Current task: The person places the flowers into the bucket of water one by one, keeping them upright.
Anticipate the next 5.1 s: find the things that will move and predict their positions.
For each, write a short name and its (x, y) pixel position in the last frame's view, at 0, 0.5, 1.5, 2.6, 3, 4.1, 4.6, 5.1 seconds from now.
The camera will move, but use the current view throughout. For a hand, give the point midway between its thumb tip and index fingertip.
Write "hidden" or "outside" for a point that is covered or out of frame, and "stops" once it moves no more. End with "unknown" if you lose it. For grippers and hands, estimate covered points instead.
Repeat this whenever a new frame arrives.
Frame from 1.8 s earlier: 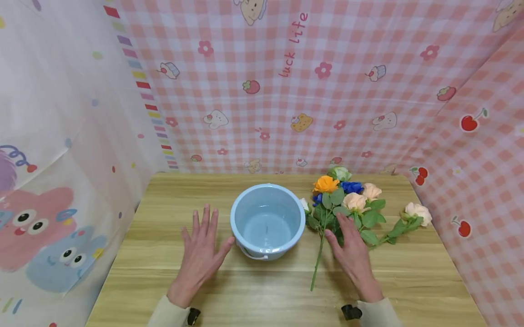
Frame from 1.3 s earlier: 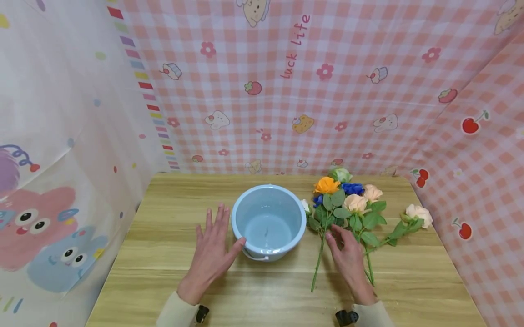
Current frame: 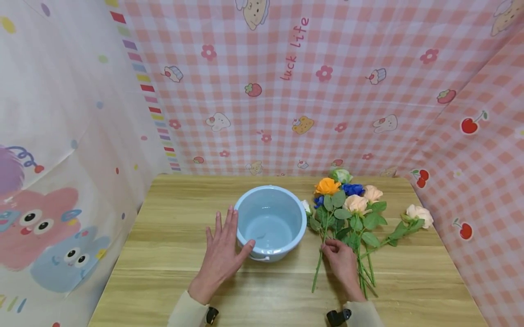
orange rose: (327, 209) (331, 202) (346, 180) (343, 169) (340, 155) (296, 171) (274, 185) (253, 184)
right hand: (320, 239) (323, 236) (329, 214) (327, 204) (324, 195) (284, 204) (272, 212) (262, 213)

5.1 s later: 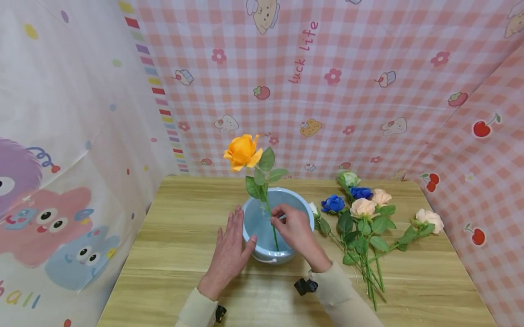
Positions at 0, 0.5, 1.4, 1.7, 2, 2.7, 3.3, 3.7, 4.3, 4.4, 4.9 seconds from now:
orange rose: (261, 186) (253, 193) stops
right hand: (270, 215) (267, 218) (268, 221) (268, 221) (265, 217) (291, 202) (332, 209) (343, 220) (343, 241) (343, 243) (343, 247)

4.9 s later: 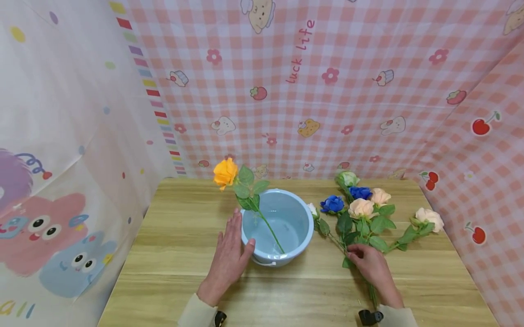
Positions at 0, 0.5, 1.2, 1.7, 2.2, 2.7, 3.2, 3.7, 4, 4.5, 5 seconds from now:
white rose: (332, 236) (331, 236) (335, 220) (334, 205) (335, 190) (327, 169) (314, 152) (296, 158) (286, 169) (272, 183) (267, 188)
right hand: (342, 247) (342, 249) (343, 238) (342, 225) (338, 212) (329, 195) (314, 185) (296, 190) (287, 198) (278, 207) (274, 210)

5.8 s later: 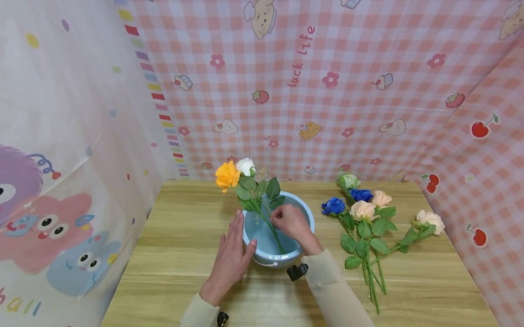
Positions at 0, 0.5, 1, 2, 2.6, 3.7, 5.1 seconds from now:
right hand: (270, 218) (268, 219) (270, 207) (311, 205) (358, 214) (398, 246) (390, 243)

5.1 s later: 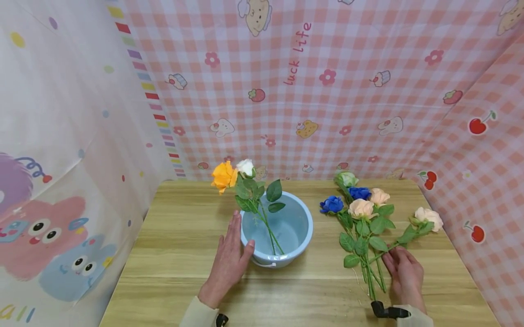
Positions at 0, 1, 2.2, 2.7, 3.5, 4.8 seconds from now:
peach rose: (410, 233) (429, 227) (431, 209) (419, 200) (410, 189) (357, 166)
right hand: (388, 241) (398, 238) (395, 225) (385, 220) (373, 212) (331, 199)

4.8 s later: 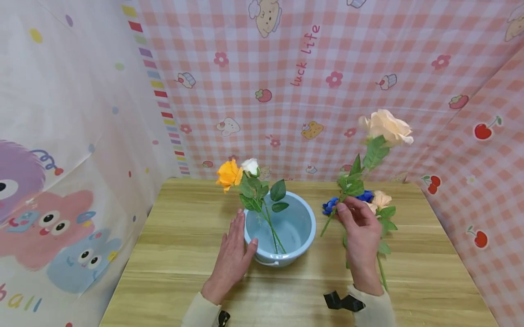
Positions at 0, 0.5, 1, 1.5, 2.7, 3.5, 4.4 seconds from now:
peach rose: (363, 167) (326, 170) (304, 181) (279, 186) (269, 193) (271, 197) (271, 197)
right hand: (335, 199) (307, 204) (293, 210) (279, 213) (272, 218) (278, 212) (345, 218)

